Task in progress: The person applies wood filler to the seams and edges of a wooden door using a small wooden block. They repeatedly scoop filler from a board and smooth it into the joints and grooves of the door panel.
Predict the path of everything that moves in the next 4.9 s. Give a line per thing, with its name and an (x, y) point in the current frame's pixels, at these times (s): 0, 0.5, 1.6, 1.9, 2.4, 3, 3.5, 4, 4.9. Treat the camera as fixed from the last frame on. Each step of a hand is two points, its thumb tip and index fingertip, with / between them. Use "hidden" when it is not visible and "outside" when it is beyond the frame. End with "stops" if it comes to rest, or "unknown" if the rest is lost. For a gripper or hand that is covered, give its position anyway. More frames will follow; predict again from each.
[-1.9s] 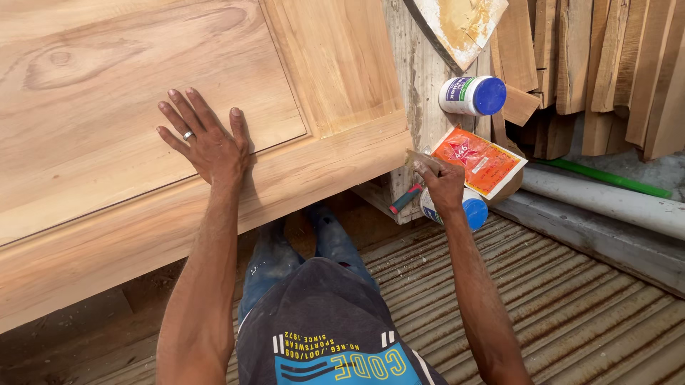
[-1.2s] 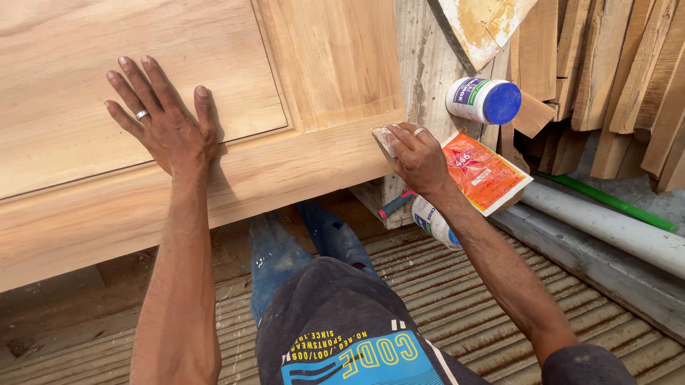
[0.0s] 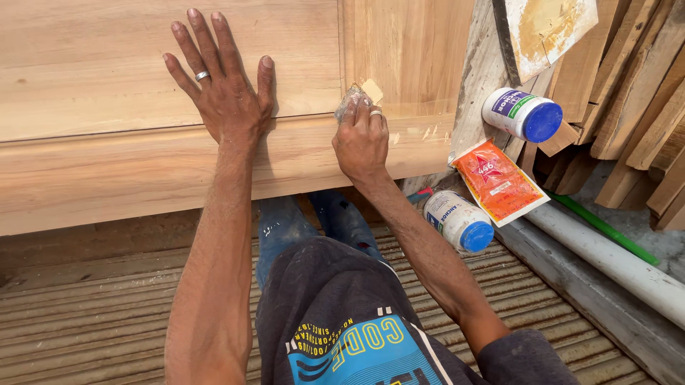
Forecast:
small flat filler scraper: (351, 104) (359, 135) outside outside (507, 6) (467, 139) (447, 152) (409, 179) (483, 153)
left hand: (268, 65)/(217, 28) (265, 69)/(215, 29) (277, 60)/(230, 17) (279, 64)/(233, 24) (284, 62)/(238, 27) (286, 46)/(233, 6) (289, 55)/(236, 17) (291, 58)/(236, 18) (300, 58)/(243, 20)
right hand: (354, 133)/(362, 104) (372, 137)/(362, 119) outside outside (516, 10)/(507, 11) (467, 165)/(469, 146) (457, 167)/(448, 148) (420, 178)/(419, 163) (477, 154)/(471, 138)

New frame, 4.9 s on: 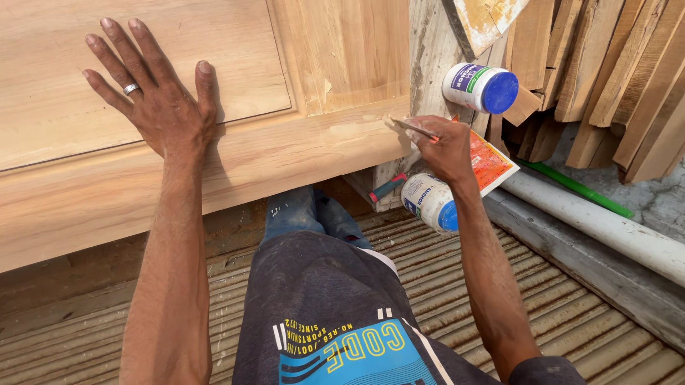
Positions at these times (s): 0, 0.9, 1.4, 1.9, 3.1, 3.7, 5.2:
small flat filler scraper: (411, 127) (337, 150) (333, 136) (335, 152) (204, 185) (199, 180) (225, 163)
left hand: (203, 56)/(133, 23) (199, 59)/(127, 25) (194, 52)/(121, 16) outside outside outside outside
right hand: (406, 129)/(397, 115) (346, 168)/(337, 148) (341, 145)/(341, 145) (345, 151)/(335, 139) (221, 197)/(211, 176) (215, 189)/(206, 177) (225, 172)/(228, 175)

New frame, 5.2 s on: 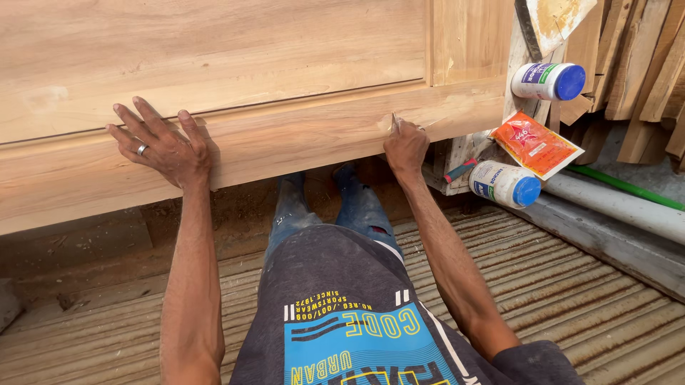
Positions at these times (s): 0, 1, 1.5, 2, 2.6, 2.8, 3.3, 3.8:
small flat filler scraper: (396, 124) (324, 140) (291, 144) (336, 129) (264, 146) (270, 147) (290, 167) (586, 113)
left hand: (177, 117)/(131, 104) (17, 157)/outside (14, 154)/outside (7, 153)/outside (18, 161)/outside (20, 160)/outside (4, 158)/outside unknown
right hand: (395, 131)/(395, 135) (338, 143)/(336, 139) (306, 159)/(301, 139) (324, 133)/(330, 122) (269, 159)/(262, 141) (271, 158)/(271, 141) (285, 175)/(290, 181) (591, 114)/(581, 106)

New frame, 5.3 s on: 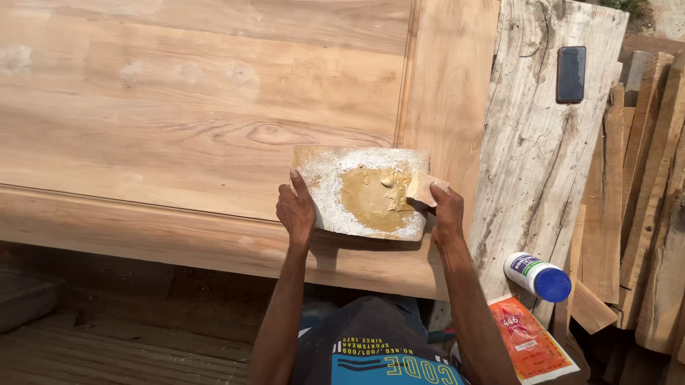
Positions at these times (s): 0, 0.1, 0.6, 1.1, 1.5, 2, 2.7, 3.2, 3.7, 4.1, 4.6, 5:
small flat filler scraper: (425, 188) (380, 181) (287, 166) (293, 175) (473, 168) (473, 22) (493, 47) (508, 63) (525, 65) (529, 52) (528, 38) (466, 37)
white mixing board with yellow filler: (361, 192) (321, 191) (289, 178) (274, 189) (294, 187) stops
left hand: (297, 174)/(300, 197) (247, 179)/(260, 200) (200, 185)/(215, 207) (188, 176)/(192, 170) (361, 58)/(349, 54) (400, 70)/(376, 54) (399, 72)/(377, 53) (402, 75)/(380, 52) (405, 74)/(383, 51) (403, 76)/(381, 54) stops
right hand: (436, 193)/(429, 191) (383, 173)/(378, 173) (291, 169)/(292, 165) (295, 183)/(297, 186) (469, 169)/(466, 163) (480, 31)/(474, 20) (505, 51)/(497, 38) (518, 63)/(515, 49) (531, 70)/(529, 54) (538, 63)/(532, 54) (539, 41)/(536, 46) (469, 44)/(473, 47)

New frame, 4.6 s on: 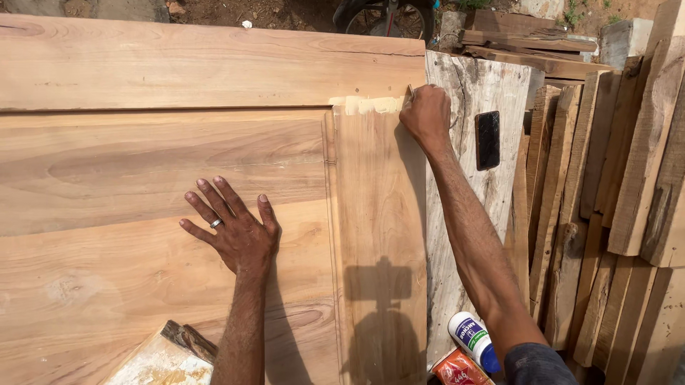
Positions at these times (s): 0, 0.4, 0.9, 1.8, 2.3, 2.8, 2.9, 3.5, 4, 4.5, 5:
small flat filler scraper: (408, 97) (334, 107) (432, 99) (442, 130) (441, 151) (405, 172) (407, 165) (384, 122) (372, 94) (384, 99) (376, 98)
left hand: (259, 198)/(214, 180) (255, 201)/(211, 183) (260, 201)/(217, 182) (262, 198)/(218, 180) (263, 209)/(219, 189) (313, 157)/(308, 131) (315, 157)/(322, 128) (301, 147)/(289, 107) (316, 143)/(278, 103) (322, 141)/(282, 102) (322, 142)/(285, 102)
right hand: (421, 103)/(418, 109) (340, 117)/(345, 122) (441, 100)/(432, 95) (450, 116)/(437, 114) (440, 157)/(435, 150) (405, 170)/(399, 167) (406, 168)/(401, 165) (388, 125)/(389, 135) (373, 100)/(364, 88) (401, 114)/(392, 98) (387, 103)/(387, 110)

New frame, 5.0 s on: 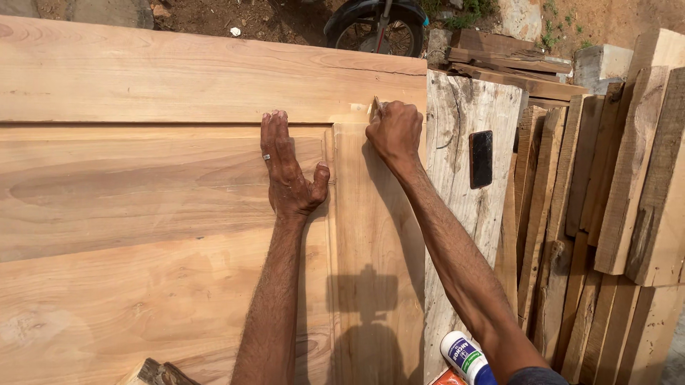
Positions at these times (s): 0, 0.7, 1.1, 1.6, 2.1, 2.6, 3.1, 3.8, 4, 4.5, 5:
small flat filler scraper: (376, 110) (402, 88) (412, 78) (432, 66) (411, 60) (406, 62) (376, 94) (392, 301) (336, 363) outside outside
left hand: (326, 160)/(285, 118) (327, 157)/(290, 116) (326, 155)/(295, 112) (328, 153)/(296, 110) (327, 149)/(293, 108) (325, 154)/(293, 111) (327, 155)/(295, 109) (274, 235)/(249, 203) outside outside outside
right hand: (388, 116)/(388, 123) (418, 98)/(412, 84) (435, 90)/(423, 78) (438, 91)/(428, 76) (418, 83)/(407, 77) (414, 73)/(418, 82) (394, 96)/(385, 86) (400, 291)/(394, 284) (343, 363)/(337, 359) outside outside

